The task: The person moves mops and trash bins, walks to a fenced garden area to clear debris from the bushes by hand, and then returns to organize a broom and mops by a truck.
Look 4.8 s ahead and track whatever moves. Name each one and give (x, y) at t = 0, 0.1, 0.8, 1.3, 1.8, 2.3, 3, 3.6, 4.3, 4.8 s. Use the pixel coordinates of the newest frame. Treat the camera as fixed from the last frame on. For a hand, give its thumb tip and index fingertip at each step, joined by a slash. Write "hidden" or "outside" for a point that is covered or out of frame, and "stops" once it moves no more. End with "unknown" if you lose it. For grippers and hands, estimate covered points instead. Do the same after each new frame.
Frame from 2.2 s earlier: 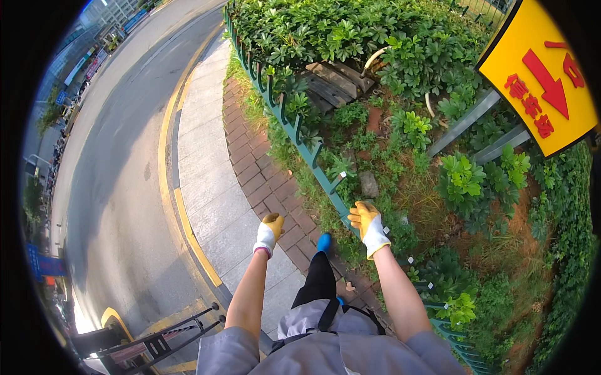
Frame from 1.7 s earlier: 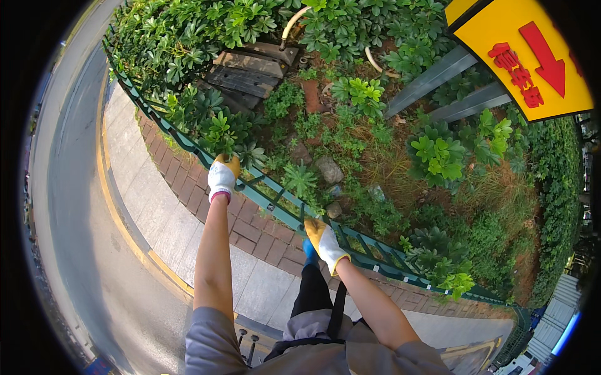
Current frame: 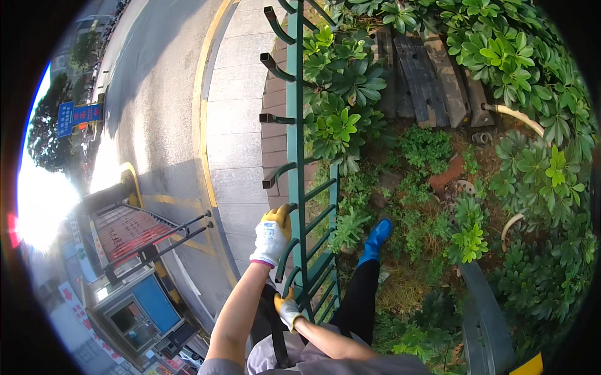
cream hose with metal connector: (517, 115) (517, 115) (517, 115) (517, 115) (517, 115) (517, 115) (509, 120) (502, 123) (506, 157) (505, 150)
left hand: (284, 219)/(286, 212) (284, 218)/(286, 212) (287, 220)/(289, 210) (289, 225)/(288, 216) (289, 215)/(290, 213) (285, 218)/(286, 215) (380, 197)/(371, 194) (462, 183)/(458, 178) (456, 179)/(453, 175) (457, 172)/(454, 168)
right hand: (282, 294)/(284, 294) (278, 298)/(290, 294) (340, 264)/(339, 265) (375, 259)/(374, 263) (431, 224)/(434, 213) (468, 220)/(467, 215) (492, 138)/(492, 138) (487, 113)/(493, 112) (495, 153)/(498, 150) (494, 143)/(494, 141)

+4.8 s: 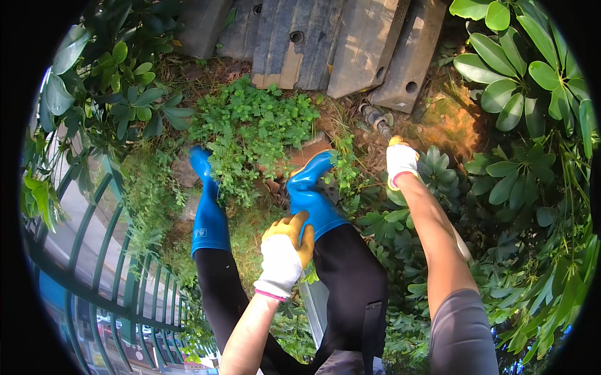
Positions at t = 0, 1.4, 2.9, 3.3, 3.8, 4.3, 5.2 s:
cream hose with metal connector: (411, 178) (432, 177) stops
left hand: (309, 229)/(306, 217) (307, 284)/(300, 271) (186, 357)/(187, 349) (166, 347)/(172, 343) (169, 344)/(172, 340) (165, 344)/(168, 341) (169, 346)/(171, 348)
right hand: (399, 152)/(400, 149) (303, 159)/(313, 146) (159, 364)/(151, 355) (154, 351)/(150, 348) (150, 344)/(147, 342) (147, 341)/(145, 340) (146, 347)/(144, 342)

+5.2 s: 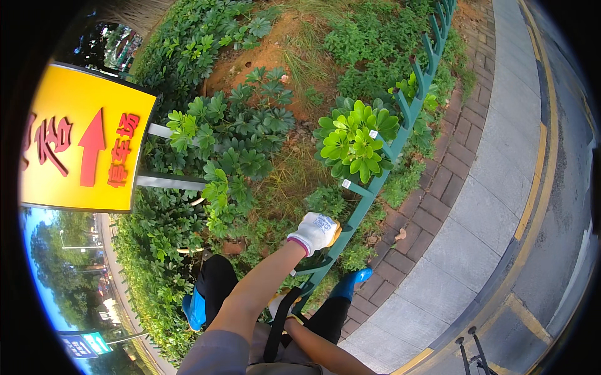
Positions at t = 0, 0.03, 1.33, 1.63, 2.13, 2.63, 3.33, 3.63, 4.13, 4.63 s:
left hand: (338, 231)/(329, 232) (337, 231)/(328, 233) (317, 289)/(314, 287) (326, 314)/(323, 312) (419, 256)/(410, 264) (486, 160)/(478, 168) (522, 65)/(517, 70) (513, 50)/(509, 55) (513, 17)/(511, 20) (507, 3)/(505, 6)
right hand: (268, 300)/(270, 300) (268, 302)/(270, 302) (345, 300)/(347, 299) (408, 313)/(409, 305) (526, 290)/(524, 283) (530, 262)/(527, 263) (567, 125)/(566, 128) (559, 67)/(558, 67) (558, 73)/(557, 77) unknown

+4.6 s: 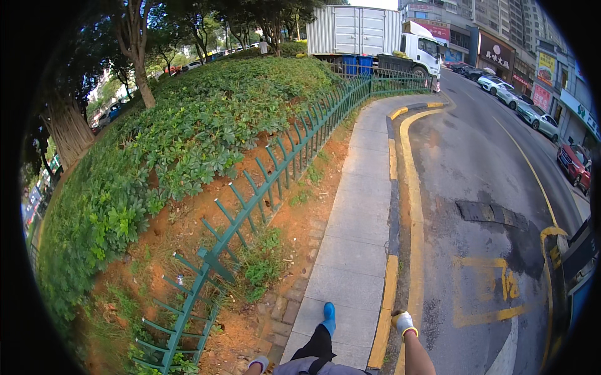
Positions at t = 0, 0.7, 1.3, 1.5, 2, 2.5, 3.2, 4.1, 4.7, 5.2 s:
left hand: (271, 366)/(270, 366) (321, 221)/(317, 226) (336, 171)/(335, 174) (343, 148)/(340, 150) (349, 129)/(349, 131) (354, 118)/(354, 120) (360, 103)/(361, 104) (372, 88)/(372, 88) (386, 84)/(386, 84) (397, 82)/(397, 83)
right hand: (389, 322)/(387, 318) (393, 252)/(393, 254) (395, 175)/(396, 178) (394, 168)/(394, 171) (393, 137)/(393, 138) (395, 125)/(395, 128) (393, 105)/(393, 107) (397, 100)/(397, 102) (406, 97)/(406, 98) (415, 92)/(414, 93)

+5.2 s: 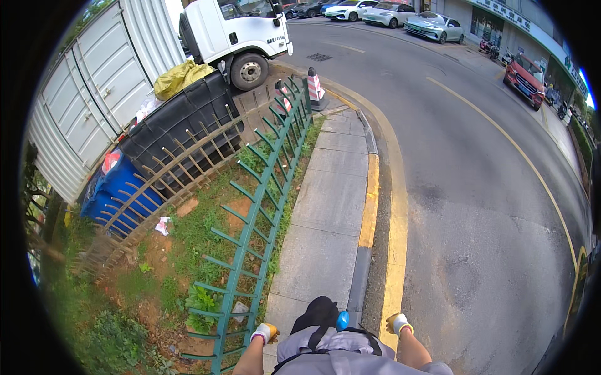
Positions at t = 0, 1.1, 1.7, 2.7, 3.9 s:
left hand: (279, 333)/(279, 334) (313, 150)/(312, 153) (328, 102)/(327, 103) (349, 81)/(348, 83) (354, 74)/(354, 75)
right hand: (384, 321)/(383, 324) (389, 172)/(390, 175) (385, 127)/(386, 129) (388, 85)/(388, 86) (378, 71)/(377, 72)

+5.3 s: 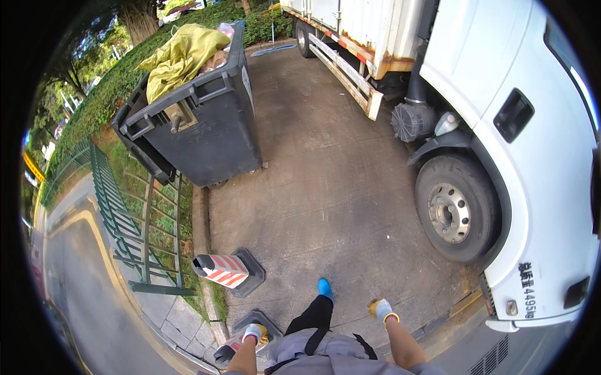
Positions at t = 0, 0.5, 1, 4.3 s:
left hand: (264, 332)/(267, 336) (296, 238)/(297, 245) (303, 189)/(302, 195) (262, 38)/(263, 39)
right hand: (367, 307)/(371, 306) (409, 282)/(406, 282) (368, 134)/(368, 136) (286, 28)/(286, 29)

